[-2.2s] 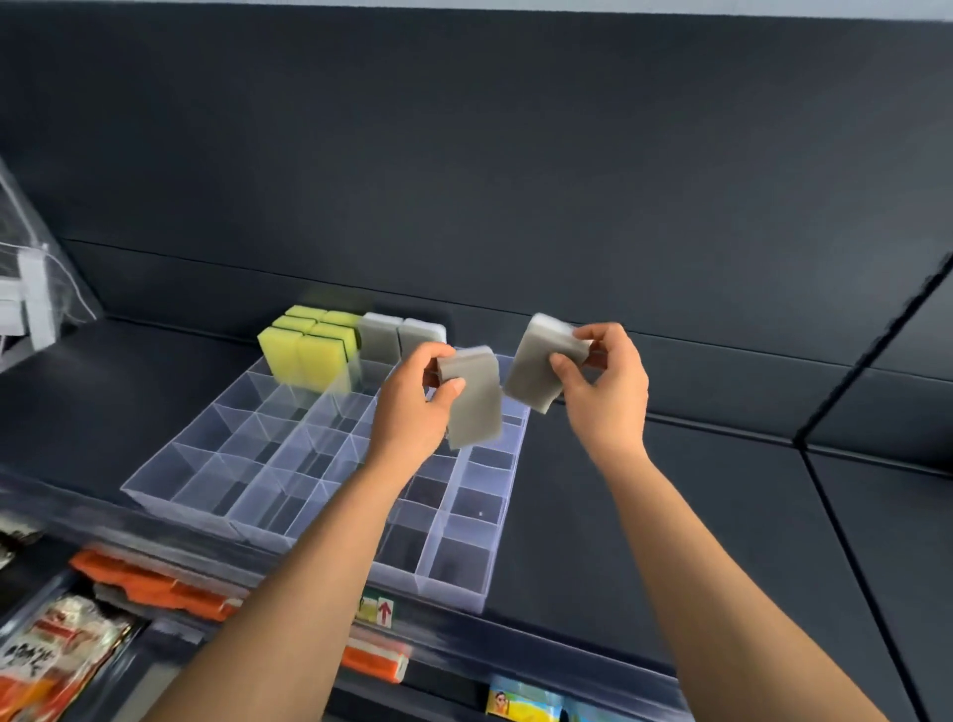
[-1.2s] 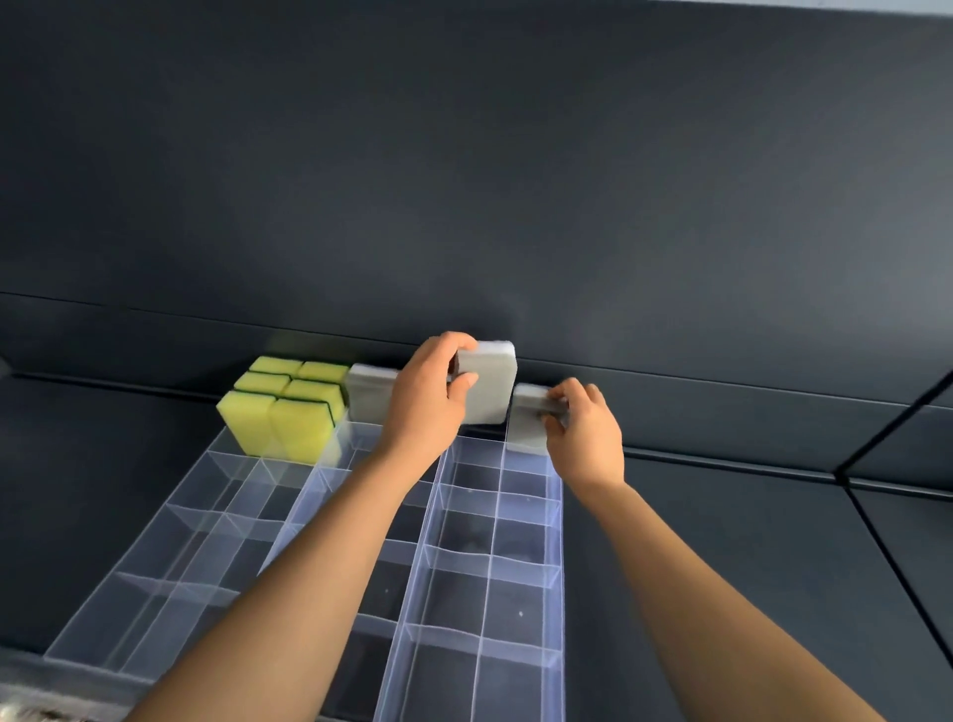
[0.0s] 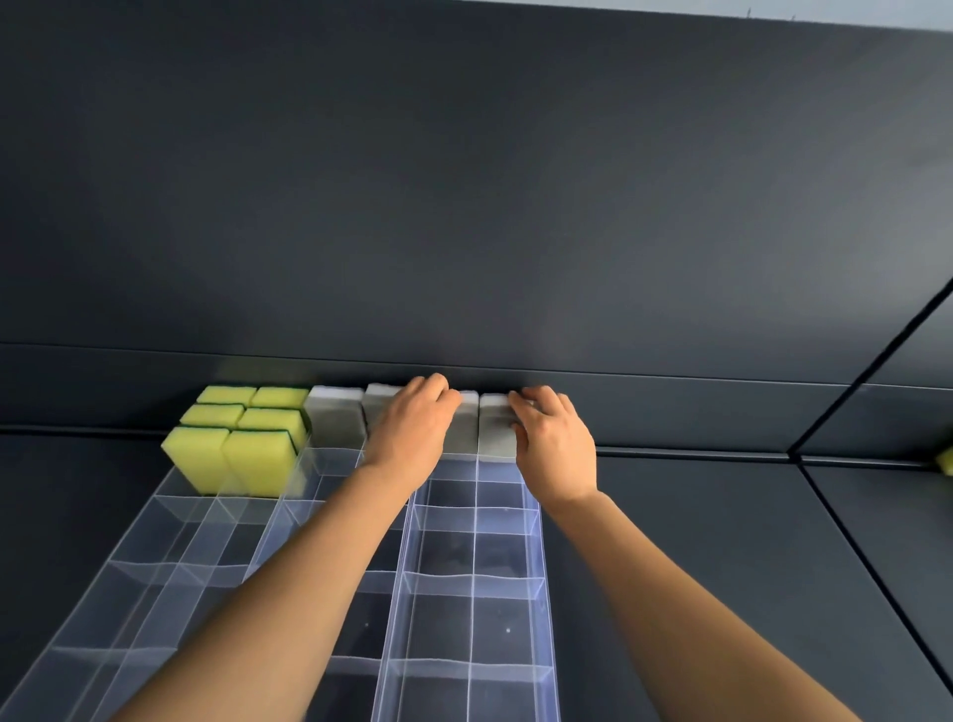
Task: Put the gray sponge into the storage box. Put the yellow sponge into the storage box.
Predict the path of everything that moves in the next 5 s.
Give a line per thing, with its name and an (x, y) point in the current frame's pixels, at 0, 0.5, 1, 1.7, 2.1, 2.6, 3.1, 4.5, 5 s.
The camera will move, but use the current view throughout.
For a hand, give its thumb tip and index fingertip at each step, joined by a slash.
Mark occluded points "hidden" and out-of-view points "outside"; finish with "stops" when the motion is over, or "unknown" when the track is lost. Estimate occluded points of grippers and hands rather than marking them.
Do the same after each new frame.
yellow sponge with green pad: hidden hidden outside outside outside outside outside outside (210, 583)
yellow sponge with green pad: hidden hidden outside outside outside outside outside (470, 710) (272, 497)
left hand: (410, 435)/(437, 421) (471, 451)/(479, 417) (642, 545)/(662, 527) outside outside outside outside outside (168, 547)/(165, 535)
right hand: (531, 442)/(515, 409) (549, 468)/(558, 419) (765, 583)/(782, 532) outside outside outside outside (477, 676)/(474, 611) (279, 476)/(286, 430)

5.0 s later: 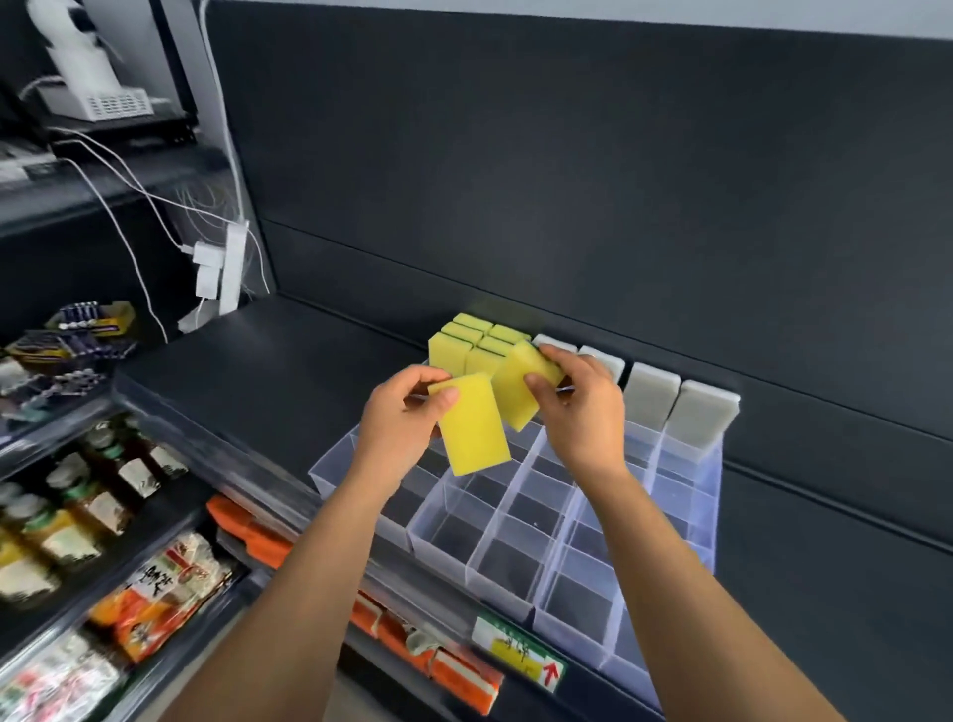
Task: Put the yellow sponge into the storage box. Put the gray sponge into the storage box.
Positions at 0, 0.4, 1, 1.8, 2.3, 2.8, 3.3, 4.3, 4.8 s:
yellow sponge with green pad: (471, 423) (434, 372) (446, 357) (451, 383) (447, 374) (444, 366) stops
yellow sponge with green pad: (523, 384) (488, 371) (488, 372) (481, 390) stops
left hand: (451, 390)/(453, 382) (419, 335)/(423, 327) (432, 328)/(440, 319) (433, 363)/(441, 353) (469, 365)/(485, 343) (607, 487)/(638, 473) outside outside outside
right hand: (529, 373)/(540, 344) (493, 345)/(503, 326) (494, 353)/(502, 338) (477, 391)/(483, 378) (517, 400)/(549, 373) (736, 564)/(786, 532) outside outside outside

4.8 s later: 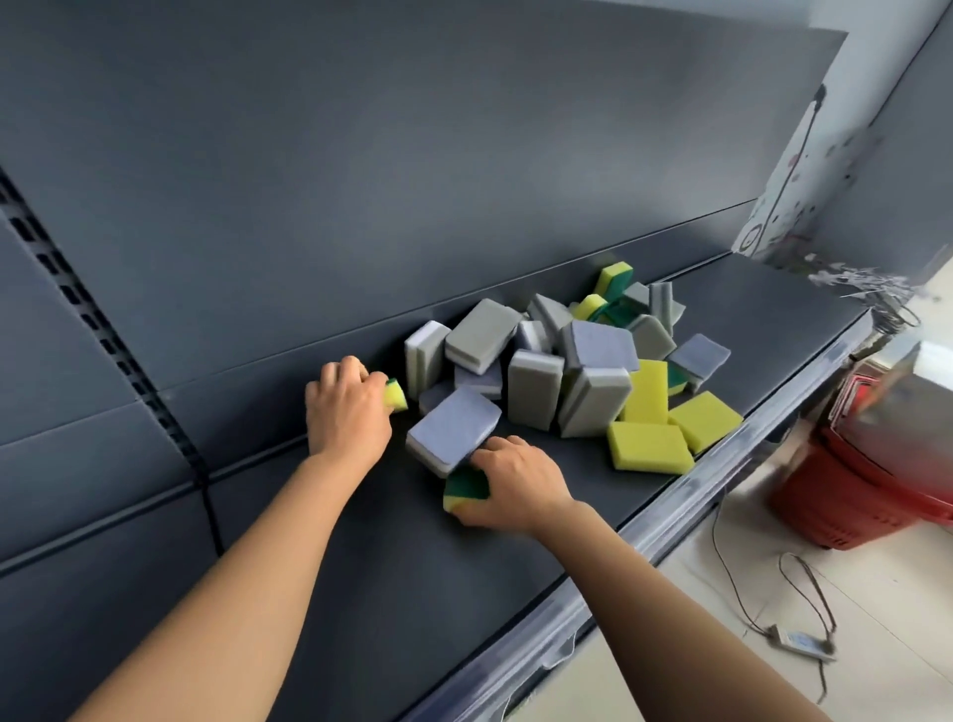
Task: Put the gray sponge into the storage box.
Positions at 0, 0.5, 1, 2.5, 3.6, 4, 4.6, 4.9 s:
yellow sponge with green pad: (384, 395) (326, 499) outside hidden hidden hidden hidden hidden
yellow sponge with green pad: (468, 487) (430, 540) (213, 675) hidden hidden hidden hidden hidden
left hand: (384, 409)/(378, 386) (310, 485)/(283, 466) outside unknown
right hand: (451, 502)/(469, 469) (405, 514)/(401, 482) (205, 625)/(198, 597) unknown

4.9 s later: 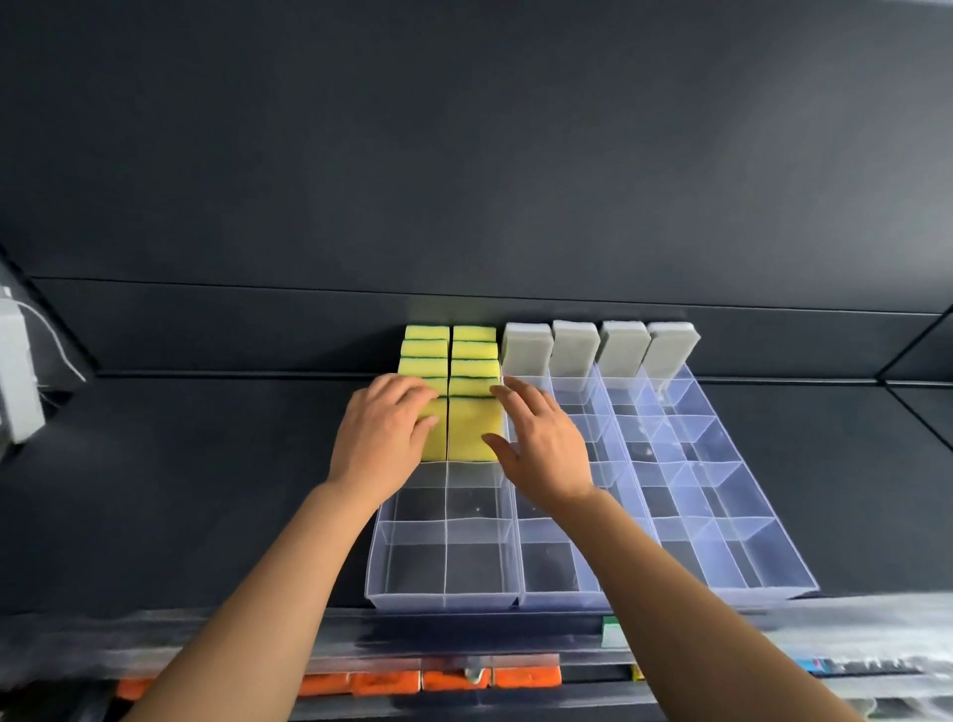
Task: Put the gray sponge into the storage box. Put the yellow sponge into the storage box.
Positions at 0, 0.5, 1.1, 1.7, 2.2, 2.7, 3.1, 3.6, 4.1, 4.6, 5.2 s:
gray sponge: outside outside outside outside outside outside outside outside outside (898, 535) (647, 420)
gray sponge: outside outside outside outside outside outside outside outside outside outside (727, 370)
left hand: (431, 420)/(432, 395) (578, 464)/(595, 434) outside outside outside outside outside outside outside (917, 507)/(935, 485) (654, 397)/(650, 371)
right hand: (486, 436)/(495, 391) (678, 473)/(692, 432) outside outside outside outside outside outside outside outside (738, 358)/(733, 324)

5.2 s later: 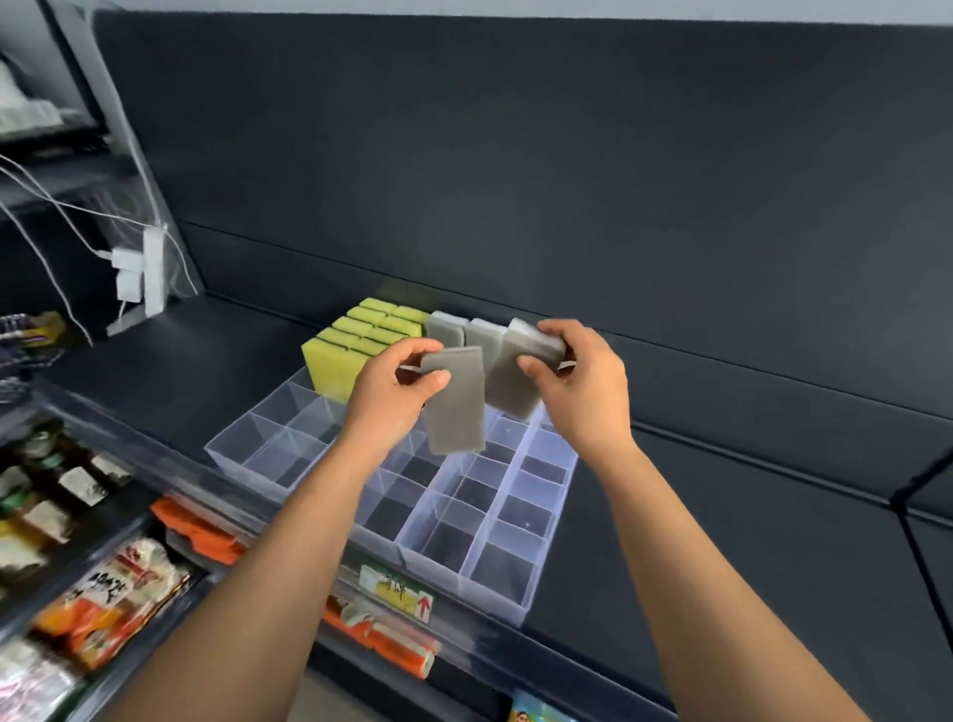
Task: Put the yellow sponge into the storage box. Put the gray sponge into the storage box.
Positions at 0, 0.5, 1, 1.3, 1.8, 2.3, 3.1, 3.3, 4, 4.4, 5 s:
gray sponge: (454, 399) (418, 346) (425, 338) (429, 345) (432, 362) stops
gray sponge: (521, 368) (476, 345) (465, 375) stops
left hand: (443, 371)/(443, 346) (407, 324)/(410, 306) (412, 324)/(420, 305) (418, 328)/(427, 312) (409, 346)/(424, 340) (435, 350)/(440, 333) (689, 571)/(728, 563) (857, 684)/(901, 675) outside outside outside
right hand: (526, 356)/(537, 326) (479, 333)/(489, 313) (469, 372)/(475, 351) (473, 368)/(480, 348) (471, 382)/(476, 357) (478, 393)/(497, 355) (849, 695)/(899, 654) outside outside outside outside

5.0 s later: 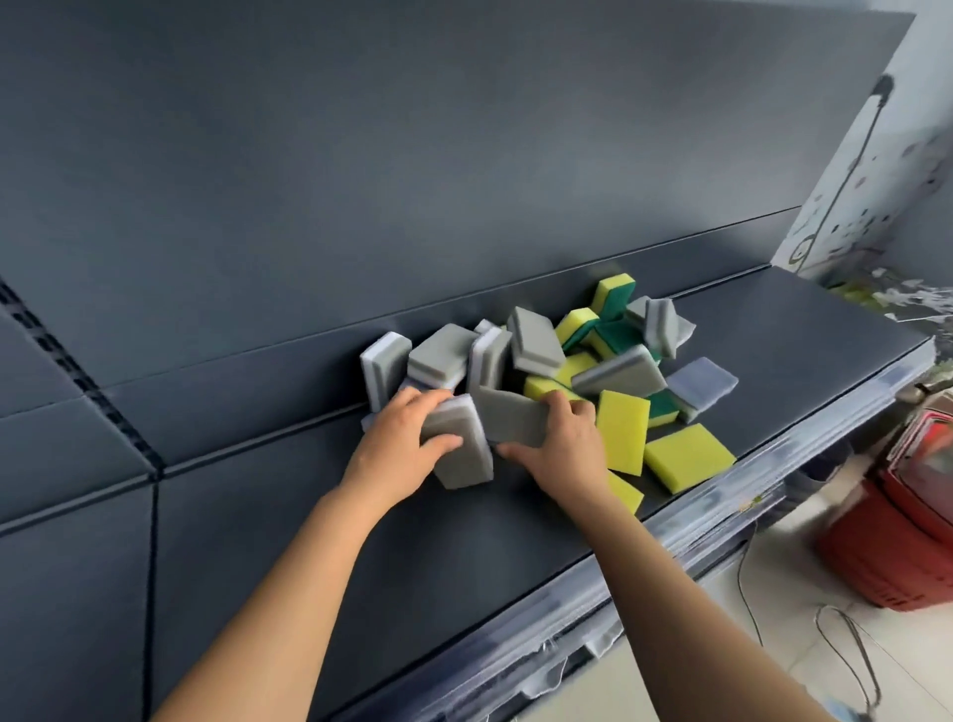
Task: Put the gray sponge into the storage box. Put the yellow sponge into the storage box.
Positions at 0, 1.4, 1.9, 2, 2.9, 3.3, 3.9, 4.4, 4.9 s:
gray sponge: (459, 441) outside outside outside outside outside outside outside outside
gray sponge: (512, 418) outside outside outside outside outside outside outside outside
left hand: (459, 432)/(453, 389) outside outside outside outside outside outside outside outside
right hand: (497, 444)/(541, 400) outside outside outside outside outside outside outside outside

